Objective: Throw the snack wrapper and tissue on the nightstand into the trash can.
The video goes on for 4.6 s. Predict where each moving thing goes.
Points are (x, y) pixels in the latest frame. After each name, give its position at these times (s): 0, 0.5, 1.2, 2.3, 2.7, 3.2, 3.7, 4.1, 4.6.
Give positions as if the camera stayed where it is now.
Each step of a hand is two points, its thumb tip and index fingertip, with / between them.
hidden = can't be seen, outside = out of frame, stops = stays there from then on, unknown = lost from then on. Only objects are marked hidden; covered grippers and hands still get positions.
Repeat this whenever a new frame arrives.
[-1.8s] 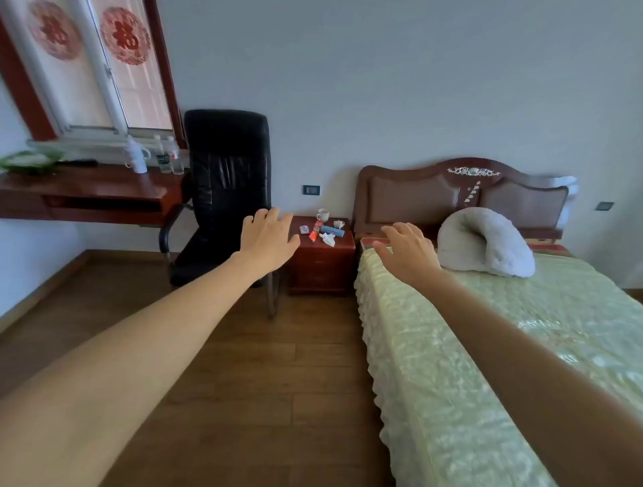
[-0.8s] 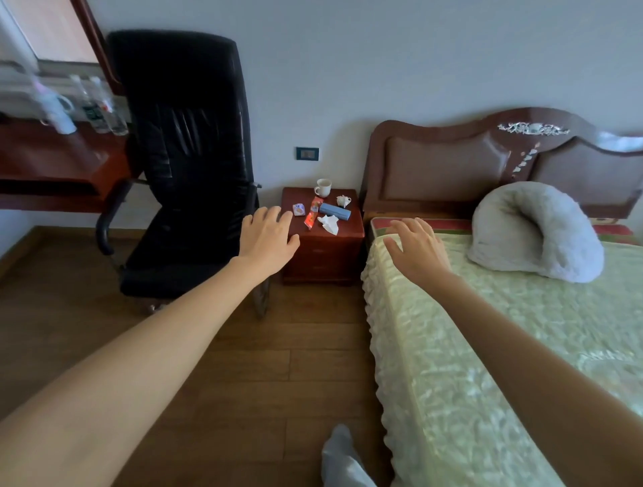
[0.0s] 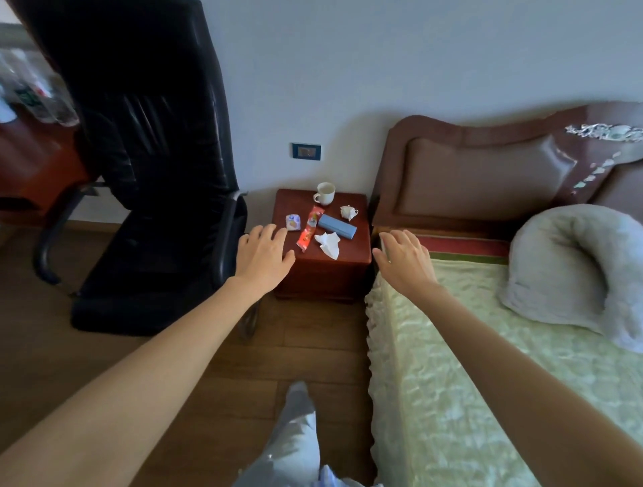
red snack wrapper: (310, 227) (310, 227) (310, 227) (310, 227) (310, 227) (312, 225) (327, 203) (383, 215) (472, 356)
crumpled white tissue: (329, 244) (329, 244) (329, 244) (329, 244) (327, 238) (337, 235) (360, 228) (410, 259) (458, 464)
left hand: (291, 249)/(282, 229) (295, 211)/(288, 196) (310, 192)/(302, 186) (309, 238)/(305, 227) (311, 242)/(305, 226) (310, 233)/(308, 222) (316, 209)/(319, 203) (363, 218)/(371, 210) (438, 345)/(456, 342)
right hand: (376, 248)/(384, 233) (356, 208)/(361, 200) (363, 187)/(365, 182) (325, 246)/(327, 235) (333, 241)/(332, 237) (340, 238)/(341, 234) (359, 233)/(364, 225) (406, 262)/(416, 258) (442, 466)/(468, 473)

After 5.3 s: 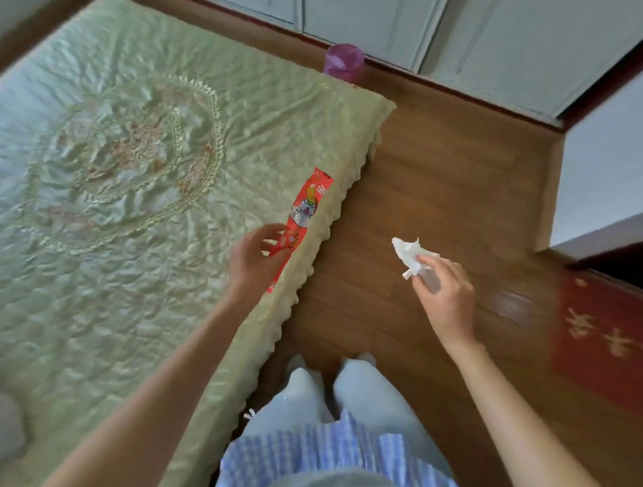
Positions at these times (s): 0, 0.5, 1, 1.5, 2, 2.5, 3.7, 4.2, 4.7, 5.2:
red snack wrapper: (301, 215) (420, 176) (481, 121) (494, 36) outside outside outside (350, 27) (348, 69) (344, 72)
crumpled white tissue: (413, 257) (510, 227) (554, 148) (555, 63) (549, 6) outside outside (367, 4) (364, 41) (354, 43)
left hand: (289, 250)/(287, 227) (412, 196)/(417, 179) (480, 135)/(485, 118) (494, 37)/(497, 23) outside outside outside (359, 8)/(353, 8) (354, 53)/(350, 54) (343, 42)/(337, 43)
right hand: (417, 274)/(420, 260) (515, 239)/(523, 225) (565, 154)/(571, 141) (562, 62)/(570, 49) (559, 3)/outside outside outside outside (367, 29)/(364, 28) (358, 29)/(354, 29)

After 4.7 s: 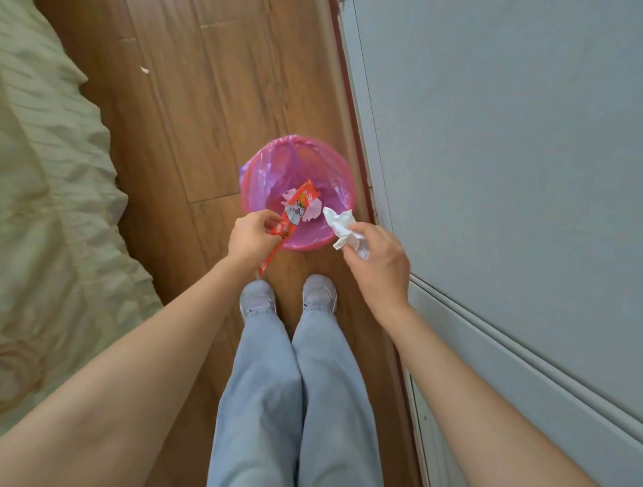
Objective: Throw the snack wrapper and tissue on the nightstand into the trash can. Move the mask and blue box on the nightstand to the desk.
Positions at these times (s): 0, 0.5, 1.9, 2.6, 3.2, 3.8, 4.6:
red snack wrapper: (293, 214) (281, 209) (281, 209) (281, 209) hidden hidden hidden
crumpled white tissue: (345, 230) (334, 200) (307, 217) (307, 217) (307, 217) hidden hidden
left hand: (279, 237)/(281, 221) (255, 202)/(254, 181) unknown
right hand: (346, 245)/(350, 228) (334, 211)/(340, 194) unknown

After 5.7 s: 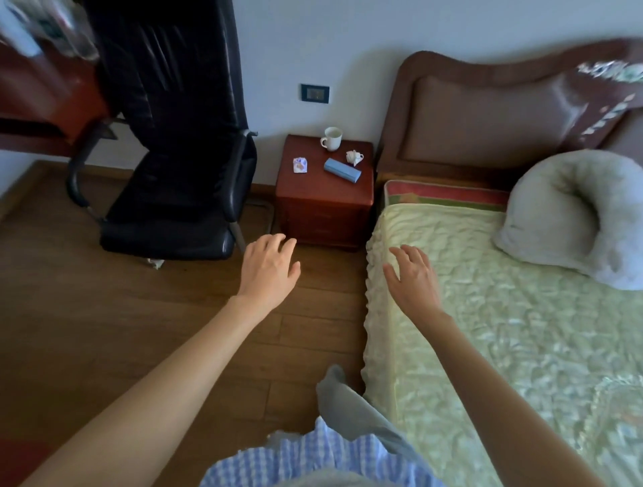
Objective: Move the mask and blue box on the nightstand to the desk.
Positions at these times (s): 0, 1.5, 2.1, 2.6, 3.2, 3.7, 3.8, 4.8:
flat blue box: (342, 170) (342, 170) (342, 170) (342, 170) (362, 167) (373, 171) (374, 170) (346, 107)
bundled white mask with cords: (354, 158) (354, 158) (354, 158) (354, 158) (354, 158) (355, 160) (356, 160) (311, 93)
left hand: (295, 263)/(289, 241) (312, 121)/(308, 114) (315, 150)/(312, 145) (315, 165)/(314, 160) (343, 161)/(346, 153) (349, 165)/(357, 157) (351, 165)/(356, 157) (317, 101)/(310, 90)
right hand: (389, 264)/(395, 251) (359, 121)/(361, 118) (345, 149)/(348, 149) (337, 178)/(343, 166) (358, 173)/(370, 166) (367, 176)/(383, 170) (368, 176)/(383, 170) (343, 116)/(354, 102)

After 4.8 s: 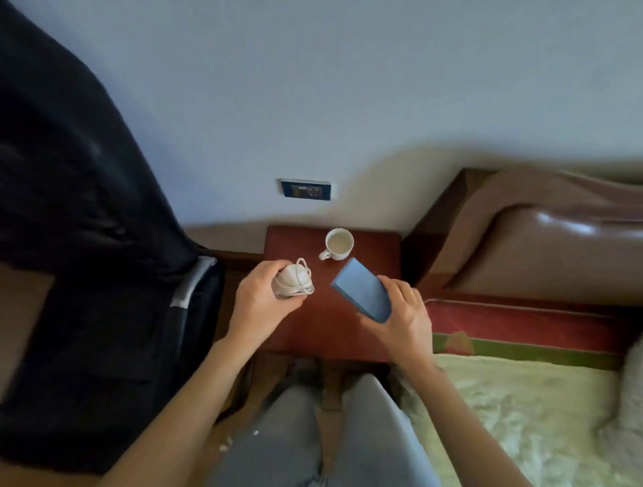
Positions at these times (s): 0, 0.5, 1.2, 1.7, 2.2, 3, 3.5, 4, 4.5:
flat blue box: (364, 289) (303, 330) outside outside outside outside outside outside outside
bundled white mask with cords: (292, 280) (190, 436) outside outside outside outside outside outside outside
left hand: (305, 298)/(291, 269) (223, 434)/(182, 422) outside outside outside outside outside outside outside
right hand: (359, 316)/(380, 279) (321, 366)/(313, 312) outside outside outside outside outside outside outside

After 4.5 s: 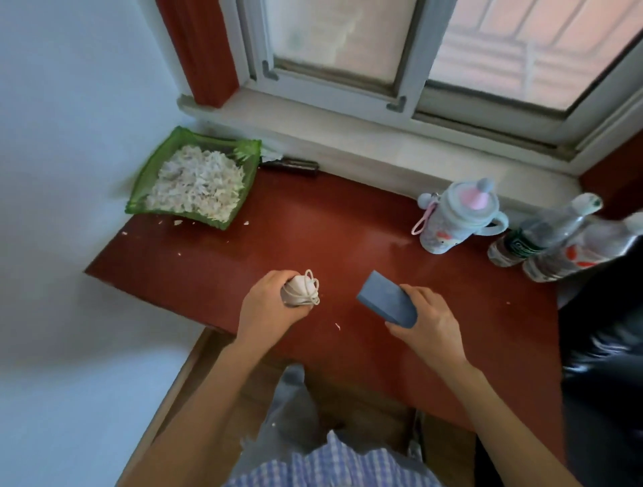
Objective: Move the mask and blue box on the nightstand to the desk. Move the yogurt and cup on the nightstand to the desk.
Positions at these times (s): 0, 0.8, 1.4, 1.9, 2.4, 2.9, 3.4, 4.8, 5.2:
flat blue box: (388, 299) (354, 218) (354, 203) (364, 204) (364, 204) (364, 204) (364, 204) hidden hidden
bundled white mask with cords: (300, 289) (293, 246) (295, 242) (298, 230) (307, 200) (321, 190) (323, 188) hidden hidden
left hand: (312, 308)/(299, 279) (301, 258)/(294, 240) (303, 253)/(295, 236) (306, 242)/(298, 225) (312, 213)/(304, 199) (321, 204)/(320, 187) (325, 201)/(322, 174) outside outside
right hand: (389, 328)/(403, 288) (355, 239)/(365, 209) (356, 220)/(362, 192) (351, 226)/(364, 204) (347, 255)/(365, 235) (346, 255)/(365, 234) (354, 253)/(374, 239) outside outside

